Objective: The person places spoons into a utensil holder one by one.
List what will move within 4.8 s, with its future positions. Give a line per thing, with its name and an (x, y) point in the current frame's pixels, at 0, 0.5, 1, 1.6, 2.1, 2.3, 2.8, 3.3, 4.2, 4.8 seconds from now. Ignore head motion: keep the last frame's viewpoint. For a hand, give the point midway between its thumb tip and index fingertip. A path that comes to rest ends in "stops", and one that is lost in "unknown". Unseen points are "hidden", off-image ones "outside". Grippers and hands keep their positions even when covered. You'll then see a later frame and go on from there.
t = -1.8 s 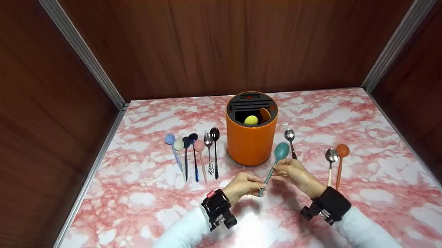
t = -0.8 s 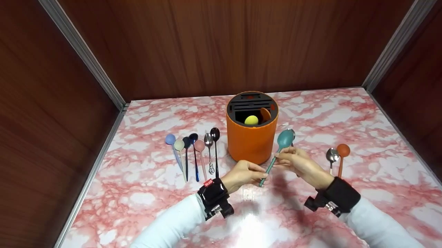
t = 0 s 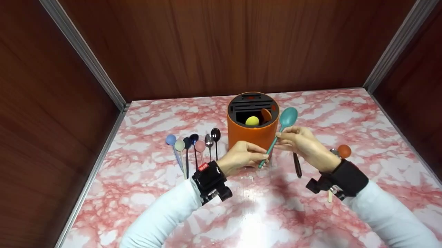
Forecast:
teal plastic spoon: (277, 138) (276, 127) (275, 114) (280, 95) (286, 84) (284, 86) (272, 98) (267, 104) (246, 114) (246, 114)
left hand: (271, 154) (271, 142) (270, 130) (265, 118) (256, 125) (253, 129) (253, 141) (256, 148) (253, 158) (251, 164)
right hand: (279, 133) (280, 122) (278, 110) (281, 96) (288, 83) (284, 86) (275, 98) (270, 104) (298, 112) (324, 135)

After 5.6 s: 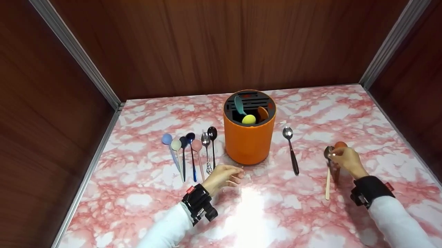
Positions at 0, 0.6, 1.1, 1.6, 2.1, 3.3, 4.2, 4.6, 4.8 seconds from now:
steel spoon with cream handle: (329, 172) (328, 171) (329, 171) (326, 171) (319, 166) (287, 160) (275, 166) stops
left hand: (245, 169) (243, 171) (245, 173) (247, 174) (248, 175) (259, 179) (271, 185) stops
right hand: (332, 153) (334, 162) (329, 162) (327, 162) (322, 160) (296, 155) (281, 159) stops

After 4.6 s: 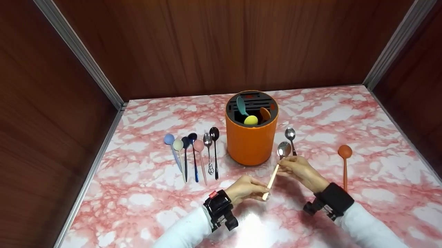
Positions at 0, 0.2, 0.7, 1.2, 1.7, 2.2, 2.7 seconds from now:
steel spoon with cream handle: (276, 169) (277, 169) (280, 159) (280, 152) (281, 139) (280, 127) (280, 113)
left hand: (272, 186) (274, 186) (276, 178) (276, 171) (276, 159) (274, 147) (274, 135)
right hand: (281, 160) (282, 159) (286, 150) (286, 142) (286, 128) (286, 116) (286, 103)

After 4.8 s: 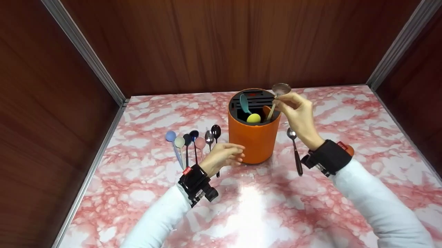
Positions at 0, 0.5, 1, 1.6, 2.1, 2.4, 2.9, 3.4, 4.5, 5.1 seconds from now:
steel spoon with cream handle: (274, 104) (273, 112) (262, 114) stops
left hand: (247, 148) (241, 151) (235, 152) (229, 151) (226, 149) (223, 146) (218, 143) (212, 143) stops
right hand: (279, 99) (279, 105) (288, 113) (284, 137) (283, 149) (284, 155) (287, 159) (289, 161) (293, 166) (290, 166)

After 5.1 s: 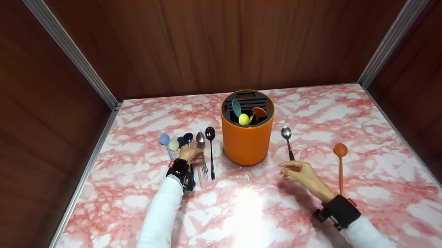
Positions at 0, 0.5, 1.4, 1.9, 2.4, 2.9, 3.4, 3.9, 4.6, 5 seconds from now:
ornate silver spoon: (203, 154) (213, 154) (234, 167) (237, 168) (239, 171) (239, 170) (239, 165) (237, 154) (236, 142) (234, 136)
left hand: (206, 148) (216, 149) (236, 161) (240, 164) (242, 166) (241, 164) (242, 160) (240, 148) (238, 134) (235, 129)
right hand: (285, 166) (278, 167) (252, 180) (249, 183) (251, 187) (252, 186) (253, 182) (253, 171) (252, 158) (252, 152)

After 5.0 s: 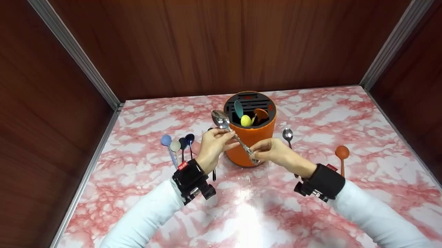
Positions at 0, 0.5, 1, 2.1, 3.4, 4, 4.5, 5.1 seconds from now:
ornate silver spoon: (236, 137) (231, 123) (222, 105) (230, 109) (256, 120) stops
glossy black spoon: (214, 175) (214, 175) (214, 175) (214, 175) (214, 175) (214, 175) (214, 175) (213, 156)
left hand: (237, 130) (232, 117) (224, 99) (234, 104) (215, 132) (214, 144) (214, 146) (215, 149)
right hand: (254, 153) (258, 153) (262, 163) (269, 168) (273, 173) (277, 177) stops

